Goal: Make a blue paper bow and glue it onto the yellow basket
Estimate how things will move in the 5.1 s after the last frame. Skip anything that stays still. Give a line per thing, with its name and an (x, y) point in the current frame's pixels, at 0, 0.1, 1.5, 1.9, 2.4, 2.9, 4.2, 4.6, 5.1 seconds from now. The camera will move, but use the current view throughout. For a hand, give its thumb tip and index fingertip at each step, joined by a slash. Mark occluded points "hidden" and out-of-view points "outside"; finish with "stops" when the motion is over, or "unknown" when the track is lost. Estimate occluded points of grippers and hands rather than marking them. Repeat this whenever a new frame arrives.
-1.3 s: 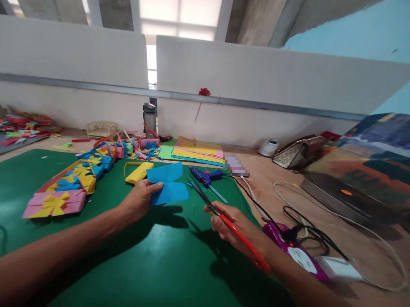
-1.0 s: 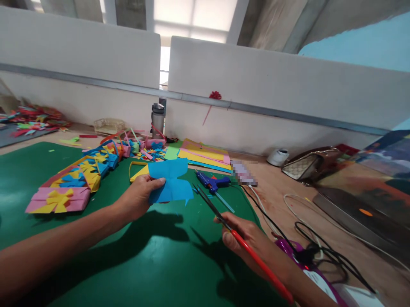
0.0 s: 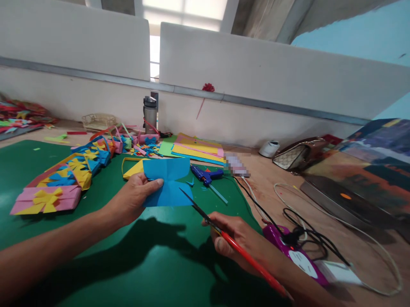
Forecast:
blue paper bow cutout: (167, 182) (167, 182) (169, 183) (169, 183) (169, 183) (170, 186) (171, 188) stops
left hand: (168, 182)/(165, 178) (168, 182)/(165, 178) (170, 182)/(172, 179) (171, 181)/(172, 178) (172, 180)/(173, 180) (172, 184)/(174, 181) (172, 186)/(176, 186) stops
right hand: (207, 241)/(206, 235) (206, 240)/(206, 235) (205, 240)/(216, 242) (206, 240)/(220, 243) (208, 247)/(216, 239) (211, 248)/(212, 237) (206, 246)/(214, 240) (206, 244)/(211, 239) (204, 245)/(214, 241)

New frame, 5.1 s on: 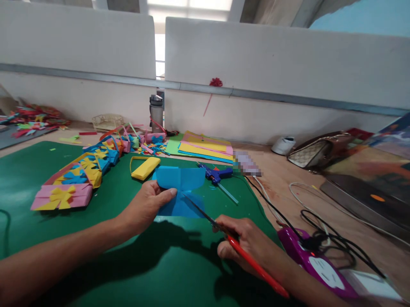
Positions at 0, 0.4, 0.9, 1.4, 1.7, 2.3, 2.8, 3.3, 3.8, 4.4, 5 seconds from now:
scissors with red and yellow handles: (229, 237) (229, 238) (230, 238) (228, 239) (235, 226) (231, 248) (233, 244) (238, 237) (234, 243) (232, 263) (232, 264)
blue paper bow cutout: (180, 190) (180, 191) (179, 193) (176, 195) (170, 175) (169, 169) (179, 186) (183, 194) (172, 186) stops
left hand: (181, 189)/(184, 188) (182, 190)/(184, 190) (176, 190)/(170, 194) (174, 197)/(164, 200) (168, 176)/(164, 174) (174, 169)/(171, 160) (184, 189)/(178, 179) (189, 205)/(178, 215) (181, 192)/(176, 190) (177, 189)/(176, 190) (172, 192)/(169, 197)
right hand: (215, 248)/(225, 244) (213, 249)/(225, 245) (215, 248)/(229, 245) (218, 255)/(223, 245) (223, 236)/(219, 226) (224, 247)/(204, 240) (220, 237)/(208, 237) (228, 227)/(213, 233) (225, 233)/(210, 237) (222, 274)/(208, 258) (222, 280)/(215, 263)

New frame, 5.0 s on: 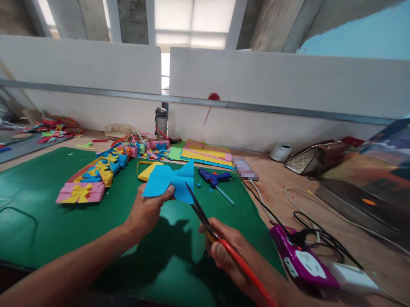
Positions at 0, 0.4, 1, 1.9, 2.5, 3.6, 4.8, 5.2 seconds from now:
blue paper bow cutout: (172, 182) (173, 183) (174, 183) (173, 182) (174, 181) (178, 181) (180, 183) (181, 183)
left hand: (174, 187)/(171, 192) (175, 188)/(172, 195) (175, 189)/(173, 193) (175, 188)/(174, 194) (178, 189)/(178, 191) (174, 182)/(180, 189) (176, 186)/(180, 195) (177, 187)/(182, 195)
right hand: (209, 246)/(208, 245) (211, 245)/(208, 246) (209, 246)/(207, 246) (201, 242)/(202, 242) (203, 245)/(204, 242) (202, 245)/(205, 238) (203, 244)/(208, 244) (205, 239)/(206, 243)

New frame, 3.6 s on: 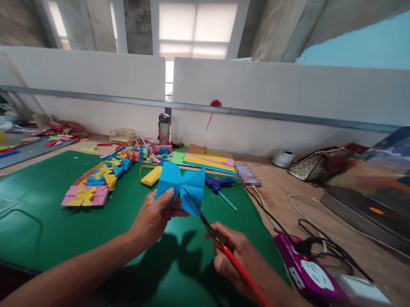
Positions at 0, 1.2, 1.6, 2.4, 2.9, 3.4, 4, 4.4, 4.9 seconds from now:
scissors with red and yellow handles: (223, 247) (224, 250) (225, 249) (224, 249) (224, 251) (224, 251) (224, 250) (223, 247) (210, 250)
left hand: (178, 187)/(184, 195) (179, 192)/(184, 201) (180, 193)/(185, 201) (181, 193)/(184, 203) (181, 193)/(184, 204) (182, 193)/(184, 204) (181, 193)/(184, 203) (186, 201)/(191, 203) (174, 182)/(184, 188)
right hand: (205, 252)/(208, 245) (207, 250)/(211, 251) (208, 245)/(209, 250) (210, 250)/(209, 251) (205, 266)/(209, 253) (206, 250)/(209, 251) (207, 248)/(210, 253) (208, 242)/(207, 249) (198, 253)/(195, 256)

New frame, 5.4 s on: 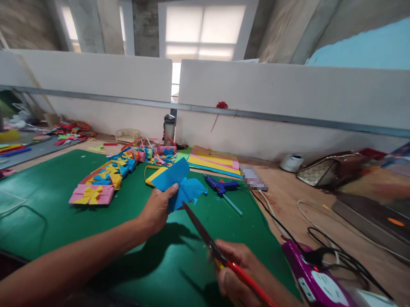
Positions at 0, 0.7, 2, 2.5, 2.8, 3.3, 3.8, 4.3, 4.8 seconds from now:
scissors with red and yellow handles: (228, 263) (239, 230) (233, 238) (237, 237) (235, 238) (234, 241) stops
blue paper bow cutout: (178, 182) (184, 184) hidden (193, 185) (191, 186) (192, 187) stops
right hand: (214, 266)/(212, 267) (234, 232)/(219, 225) (217, 236)/(222, 240) (221, 234)/(220, 236) (219, 234)/(218, 236) (218, 239)/(223, 244) (217, 240)/(220, 242) (218, 241)/(224, 244) (216, 239)/(216, 239)

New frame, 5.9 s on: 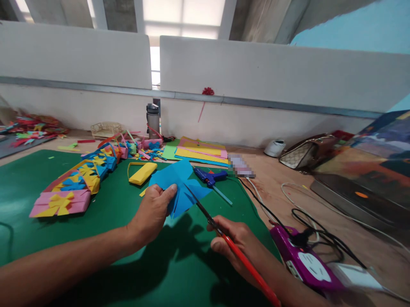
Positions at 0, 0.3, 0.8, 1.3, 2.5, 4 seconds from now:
blue paper bow cutout: (179, 183) (179, 184) (178, 184) hidden (171, 173) (178, 181)
right hand: (208, 237)/(208, 237) (207, 237)/(209, 239) (208, 239)/(210, 239) (209, 244)/(212, 241) (214, 252)/(211, 234) (210, 237)/(209, 236)

